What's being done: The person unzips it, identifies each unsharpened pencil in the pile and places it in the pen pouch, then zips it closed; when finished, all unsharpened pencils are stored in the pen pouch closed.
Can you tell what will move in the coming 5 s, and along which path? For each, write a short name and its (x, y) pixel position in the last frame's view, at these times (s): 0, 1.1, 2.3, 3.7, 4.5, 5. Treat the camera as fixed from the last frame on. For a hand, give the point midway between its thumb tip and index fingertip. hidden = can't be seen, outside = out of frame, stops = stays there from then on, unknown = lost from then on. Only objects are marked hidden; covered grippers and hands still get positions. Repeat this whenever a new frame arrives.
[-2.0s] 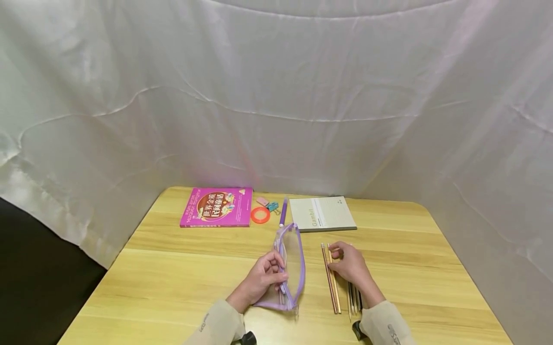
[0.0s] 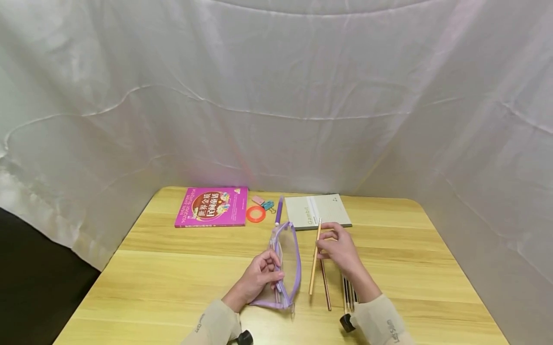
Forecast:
yellow unsharpened pencil: (315, 257) (290, 260) hidden hidden hidden hidden
red striped unsharpened pencil: (325, 277) hidden hidden (321, 274) (306, 262) (300, 254)
right hand: (319, 236) (292, 244) (298, 244) (319, 258) (308, 242) (303, 236)

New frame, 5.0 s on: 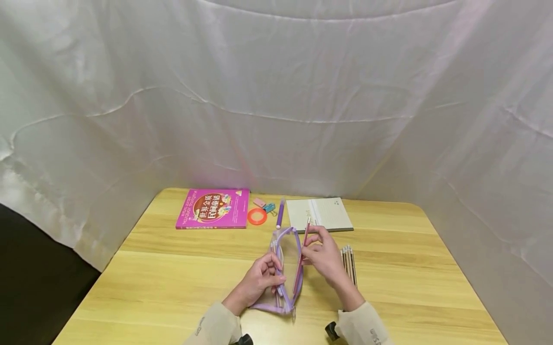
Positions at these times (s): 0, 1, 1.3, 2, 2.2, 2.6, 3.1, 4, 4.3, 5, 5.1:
red striped unsharpened pencil: (302, 257) (296, 264) (293, 267) (290, 269) (290, 270) (290, 270) (290, 270) (287, 267) (285, 270) stops
right hand: (304, 239) (299, 248) (295, 252) (292, 255) (292, 257) (293, 256) (293, 254) (305, 249) (304, 248) (303, 245) (302, 243)

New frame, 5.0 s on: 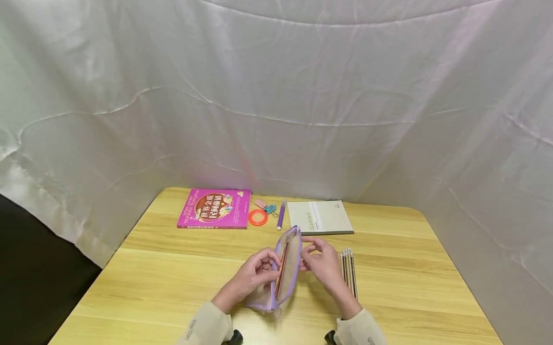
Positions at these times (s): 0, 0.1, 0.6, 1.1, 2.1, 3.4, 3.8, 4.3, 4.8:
purple mesh pen pouch: (282, 271) (281, 271) (286, 266) (286, 256) (287, 253) (293, 250) stops
red striped unsharpened pencil: (282, 271) (282, 270) (289, 263) (292, 254) hidden hidden hidden hidden hidden
left hand: (281, 269) (280, 269) (278, 295) (265, 272) (258, 268) (267, 261) stops
right hand: (303, 246) (302, 245) (309, 240) (318, 239) (317, 237) (261, 263) (267, 256) (277, 256) (281, 256)

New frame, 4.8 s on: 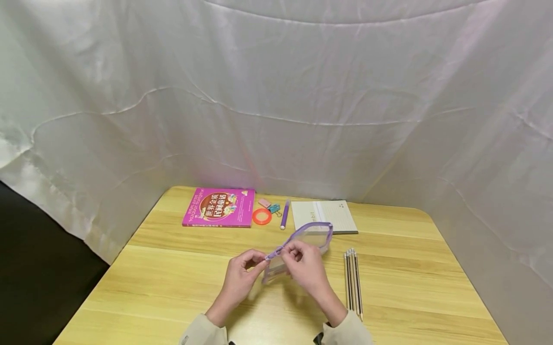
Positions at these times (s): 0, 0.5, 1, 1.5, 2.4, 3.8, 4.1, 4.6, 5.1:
purple mesh pen pouch: (297, 249) (292, 255) (286, 255) (286, 255) (286, 259) stops
left hand: (271, 261) (261, 258) (247, 254) (248, 254) (251, 257) (258, 265) (258, 267) (257, 262) (258, 261)
right hand: (284, 254) (304, 242) (340, 239) (339, 240) (324, 259) (323, 264) stops

